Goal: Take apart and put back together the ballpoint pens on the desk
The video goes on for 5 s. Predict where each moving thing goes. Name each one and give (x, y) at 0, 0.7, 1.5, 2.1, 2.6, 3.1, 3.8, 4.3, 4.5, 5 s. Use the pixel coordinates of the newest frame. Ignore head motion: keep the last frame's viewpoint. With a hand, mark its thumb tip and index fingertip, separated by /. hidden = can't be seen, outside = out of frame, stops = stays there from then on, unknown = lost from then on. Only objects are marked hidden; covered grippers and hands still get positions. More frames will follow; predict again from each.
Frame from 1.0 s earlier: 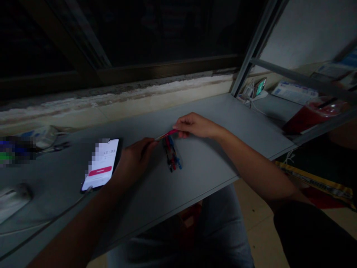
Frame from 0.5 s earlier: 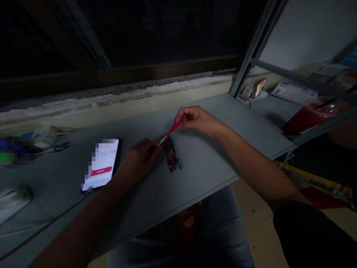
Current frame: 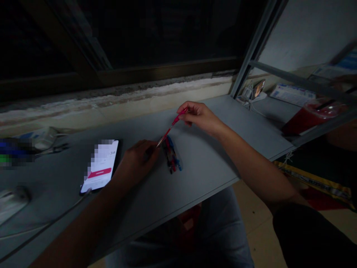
red ballpoint pen: (170, 130) (169, 133) (167, 139) (167, 138) (174, 145) (175, 146) (175, 146) (174, 145) stops
left hand: (159, 150)/(159, 148) (159, 148)/(161, 147) (159, 149)/(161, 147) (159, 150)/(159, 143) (177, 172)/(178, 171) (176, 172)/(182, 161) (176, 170)/(180, 157) (175, 169)/(181, 159) (175, 171)/(180, 159) (172, 168)/(179, 155)
right hand: (178, 118)/(179, 115) (171, 136)/(171, 126) (170, 129)/(182, 137) (168, 126)/(185, 135) (165, 131)/(178, 140) (166, 129)/(178, 138) (165, 129)/(176, 139) (165, 131)/(175, 141) (165, 130)/(175, 141) (167, 128)/(175, 138)

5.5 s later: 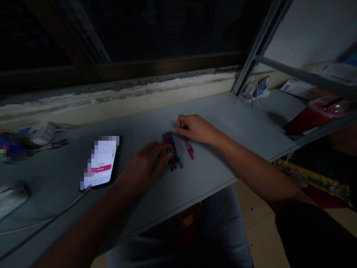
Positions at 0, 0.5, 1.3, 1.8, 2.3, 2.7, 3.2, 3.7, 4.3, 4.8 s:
blue ballpoint pen: (176, 151) (180, 154) (171, 131) (170, 134) (175, 133) (171, 134) (172, 132) (168, 132) (172, 126) (170, 133)
left hand: (171, 154)/(173, 149) (172, 154)/(173, 153) (174, 158)/(167, 148) (160, 147)/(160, 139) (160, 147)/(163, 156) (161, 147)/(162, 147) (160, 146)/(161, 145) (155, 142)/(157, 146) (162, 146)/(162, 148) (163, 147)/(163, 150)
right hand: (173, 131)/(179, 131) (175, 152)/(173, 151) (164, 137)/(170, 132) (167, 115)/(187, 134) (168, 136)/(182, 137) (169, 133)/(176, 131) (171, 134)/(173, 129) (171, 129)/(173, 126) (175, 122)/(176, 116) (169, 132)/(173, 132)

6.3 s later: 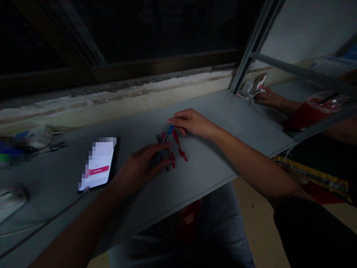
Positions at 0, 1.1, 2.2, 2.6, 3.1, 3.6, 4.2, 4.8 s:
blue ballpoint pen: (166, 137) (170, 148) (170, 147) (176, 146) stops
red ballpoint pen: (170, 154) (170, 154) (170, 154) (170, 154) (161, 147) (159, 146) (167, 142) (167, 140)
left hand: (168, 160)/(169, 145) (179, 175)/(177, 172) (179, 175)/(180, 167) (176, 169)/(175, 160) (163, 159)/(162, 155) (162, 158)/(162, 153) (165, 155)/(164, 145) (160, 150)/(163, 152)
right hand: (163, 121)/(178, 130) (160, 142)/(178, 146) (161, 137)/(176, 142) (167, 132)/(178, 135) (169, 144)/(172, 146) (171, 146)/(176, 145) (160, 121)/(182, 136) (164, 140)/(174, 141)

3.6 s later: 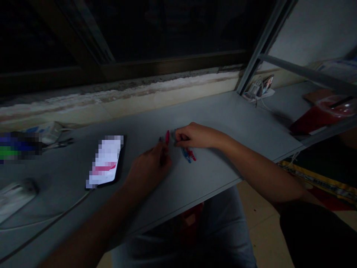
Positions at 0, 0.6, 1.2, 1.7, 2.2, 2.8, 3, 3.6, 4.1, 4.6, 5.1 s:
red ballpoint pen: (166, 145) (177, 141) (176, 139) (175, 131) (176, 131) (177, 128) (174, 129) (172, 134) (171, 137) (171, 139) (178, 147)
left hand: (167, 157)/(168, 153) (171, 154)/(171, 144) (167, 149)/(170, 151) (163, 145)/(166, 147) (164, 146)/(166, 148) (166, 148)/(166, 152) (166, 147)/(166, 149) (167, 146)/(166, 147) (166, 146)/(166, 148) (166, 148)/(166, 147) (183, 171)/(183, 165)
right hand: (177, 146)/(182, 144) (168, 120)/(189, 136) (172, 140)/(182, 141) (176, 133)/(178, 125) (178, 129)/(181, 123) (181, 110)/(183, 106) (177, 121)/(177, 117) (172, 124)/(181, 130) (172, 128)/(180, 131) (171, 127)/(188, 136) (169, 125)/(183, 135)

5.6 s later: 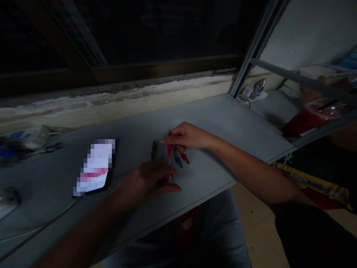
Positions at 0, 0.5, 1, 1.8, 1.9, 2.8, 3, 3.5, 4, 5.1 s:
black ballpoint pen: (154, 153) (154, 153) (154, 153) (154, 153) (154, 153) (153, 149) (159, 154) (166, 145) (166, 144) (169, 134)
left hand: (179, 187)/(174, 178) (178, 182)/(173, 178) (177, 181)/(174, 177) (177, 178)/(173, 171) (176, 177)/(174, 169) (154, 153)/(150, 147) (161, 158)/(158, 153) (161, 157)/(163, 150) (158, 153)/(162, 154) (162, 155)/(164, 153)
right hand: (158, 144)/(176, 149) (159, 147)/(175, 151) (161, 146)/(176, 150) (164, 145)/(175, 147) (165, 144)/(174, 147) (161, 148)/(176, 152) (153, 145)/(175, 156) (160, 126)/(180, 142) (166, 139)/(175, 140) (173, 120)/(175, 112)

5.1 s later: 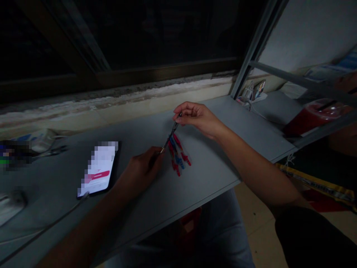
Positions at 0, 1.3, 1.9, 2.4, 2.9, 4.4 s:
black ballpoint pen: (170, 136) (167, 143) (167, 142) (169, 146) (172, 159) (171, 163)
left hand: (164, 156)/(165, 154) (161, 153)/(162, 156) (162, 154)/(162, 158) (164, 156)/(166, 159) (179, 185)/(182, 172) (183, 191)/(179, 181)
right hand: (174, 122)/(176, 114) (166, 131)/(176, 135) (169, 136)/(176, 136) (169, 137)/(183, 140) (163, 132)/(181, 139) (158, 144)/(178, 146)

